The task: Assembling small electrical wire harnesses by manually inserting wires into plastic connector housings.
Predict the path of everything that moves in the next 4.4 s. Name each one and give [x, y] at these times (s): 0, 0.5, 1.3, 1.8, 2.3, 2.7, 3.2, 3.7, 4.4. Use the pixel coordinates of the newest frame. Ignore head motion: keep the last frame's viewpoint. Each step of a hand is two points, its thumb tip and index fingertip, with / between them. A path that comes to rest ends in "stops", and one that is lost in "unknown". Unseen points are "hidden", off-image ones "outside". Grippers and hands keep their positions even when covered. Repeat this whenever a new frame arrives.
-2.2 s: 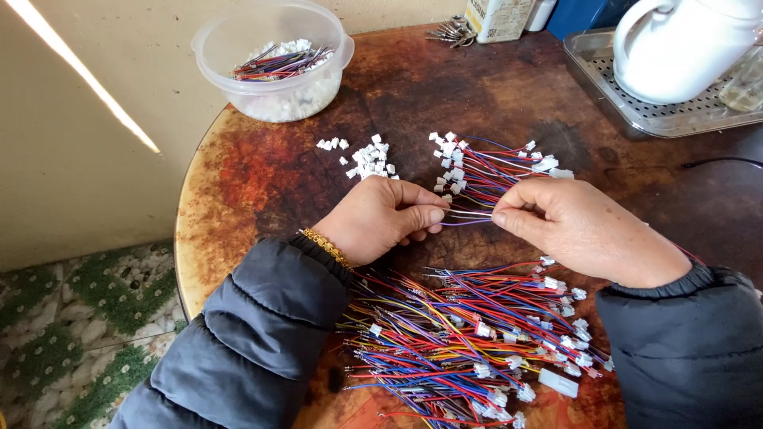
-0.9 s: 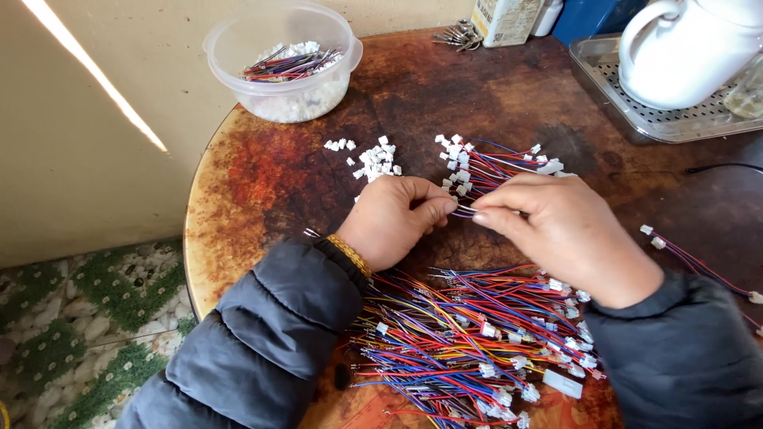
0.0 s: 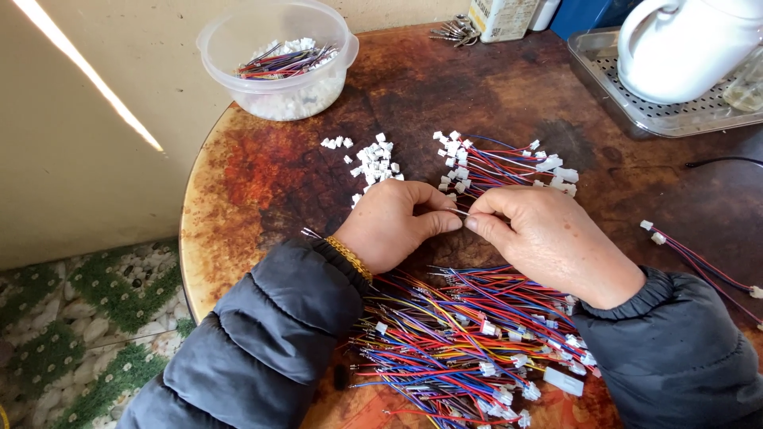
small white connector housing: hidden hidden hidden [381, 182] [442, 196] [439, 199] [444, 206] stops
left hand: [458, 223]/[454, 213] [459, 212]/[450, 214] [390, 208]/[377, 196] [385, 185]/[377, 185] [437, 190]/[450, 194] [435, 192]/[449, 196] [440, 196]/[457, 204] [443, 201]/[459, 202] [443, 205]/[457, 202]

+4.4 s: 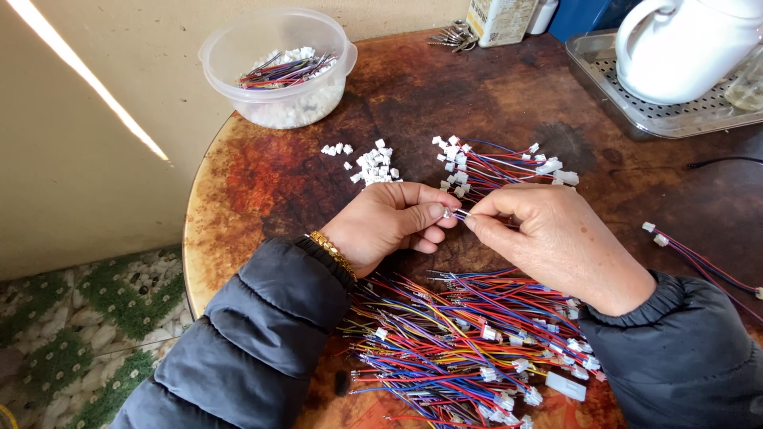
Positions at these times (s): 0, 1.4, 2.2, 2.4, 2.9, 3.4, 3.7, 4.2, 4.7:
purple, white and red wire harness: [460, 214] [459, 221] [462, 219] [471, 203] [465, 193] [474, 165] hidden hidden hidden
red and blue wire harness: hidden hidden hidden hidden [490, 259] [490, 259] [490, 259] [498, 252] [488, 204]
small white connector housing: [447, 213] [449, 220] [454, 218] [459, 197] [451, 188] [460, 160] stops
bunch of wire harnesses with white connectors: [498, 167] [498, 167] [498, 167] [498, 167] [493, 157] [494, 139] [511, 152] stops
left hand: [442, 209]/[456, 206] [447, 216]/[459, 214] [449, 215]/[461, 212] [429, 185]/[442, 175] [395, 179]/[406, 174] [404, 204]/[402, 196] [423, 200]/[419, 198] [441, 209]/[433, 212] [446, 196]/[451, 215]
right hand: [474, 221]/[476, 239] [470, 228]/[486, 251] [469, 223]/[477, 240] [480, 207]/[479, 209] [476, 197]/[478, 199] [488, 176]/[494, 164] [531, 245]/[525, 241] [542, 249]/[537, 249] [543, 209]/[536, 201]

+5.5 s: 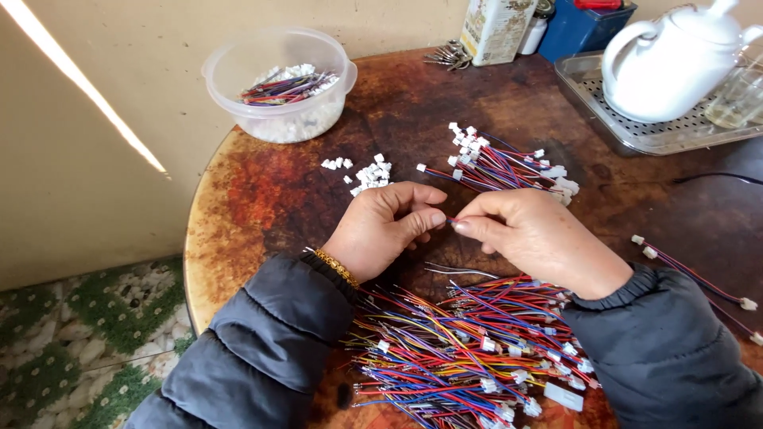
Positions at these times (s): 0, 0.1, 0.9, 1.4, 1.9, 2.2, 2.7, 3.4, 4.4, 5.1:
small white connector housing: hidden hidden hidden hidden [410, 214] [410, 211] [431, 204] [439, 211] hidden hidden
left hand: [442, 217]/[445, 211] [439, 216]/[442, 210] [400, 201]/[396, 196] [397, 213]/[397, 205] [405, 206]/[406, 200] [407, 220]/[408, 209] [430, 208]/[432, 200] [434, 214]/[443, 197] [388, 186]/[400, 183] [383, 196]/[386, 196]
right hand: [461, 223]/[456, 230] [464, 217]/[456, 224] [476, 217]/[464, 217] [470, 221]/[460, 223] [471, 219]/[460, 223] [471, 219]/[460, 224] [473, 218]/[460, 217] [471, 215]/[470, 223] [471, 216]/[472, 227] [469, 220]/[469, 230]

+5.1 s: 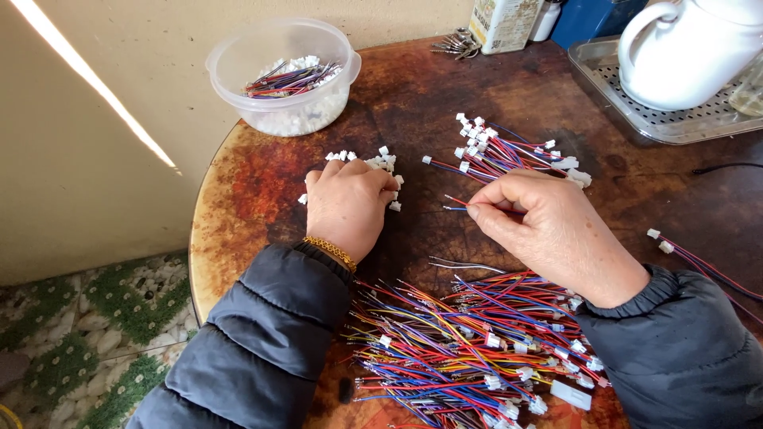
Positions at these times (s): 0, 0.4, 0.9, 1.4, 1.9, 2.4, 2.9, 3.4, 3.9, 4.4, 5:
red and blue wire harness: [460, 205] [459, 205] [462, 201] [463, 200] [462, 202] [475, 190] [474, 199] [473, 204] [471, 207] [478, 199] [471, 204]
small white connector housing: hidden hidden [444, 196] [443, 199] [444, 200] [460, 187] [458, 197] [463, 203] [463, 207] [460, 190] [455, 195]
left hand: [388, 187]/[392, 188] [399, 190]/[392, 188] [441, 206]/[447, 181] [443, 209]/[447, 193] [444, 210]/[448, 192] [462, 198]/[466, 177] [450, 198]/[458, 185] [455, 207]/[463, 194] [458, 207]/[465, 195] [398, 174]/[405, 164] [450, 258]/[439, 251]
right hand: [474, 210]/[475, 221] [474, 210]/[473, 220] [477, 206]/[477, 219] [478, 204]/[484, 223] [478, 208]/[481, 222] [484, 197]/[485, 207] [486, 199]/[489, 207] [487, 206]/[487, 220] [478, 210]/[480, 221] [493, 197]/[480, 185] [486, 212]/[474, 204]

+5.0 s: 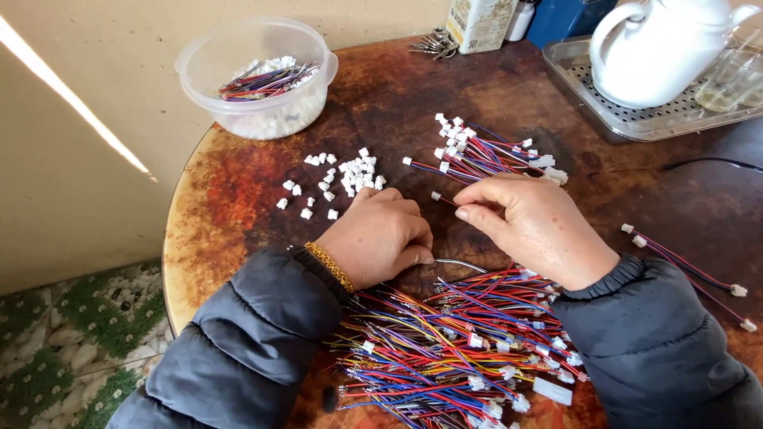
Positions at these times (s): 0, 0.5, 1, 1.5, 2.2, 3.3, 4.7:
left hand: [432, 258]/[421, 252] [428, 221]/[407, 215] [429, 229]/[407, 224] [447, 226]/[437, 204] [431, 206]/[436, 211] [390, 208]/[388, 203] [402, 199]/[400, 173]
right hand: [466, 212]/[455, 204] [462, 225]/[453, 224] [461, 223]/[459, 226] [461, 227]/[454, 230] [458, 215]/[453, 223] [471, 207]/[461, 215] [460, 207]/[458, 217]

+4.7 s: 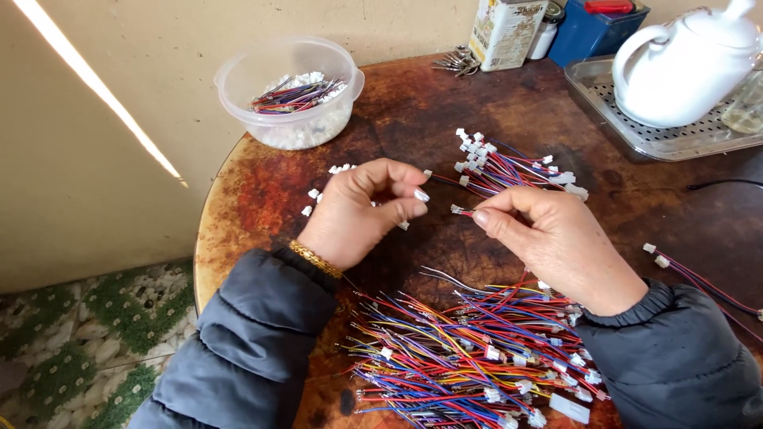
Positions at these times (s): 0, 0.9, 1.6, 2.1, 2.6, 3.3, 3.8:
small white connector housing: hidden hidden [354, 221] [396, 211] [446, 199] [452, 210] [451, 213]
left hand: [423, 209]/[423, 184] [371, 189]/[380, 180] [354, 222]/[360, 215] [405, 201]/[402, 203] [442, 189]/[445, 185] [444, 200]/[457, 202] [446, 202]/[457, 209]

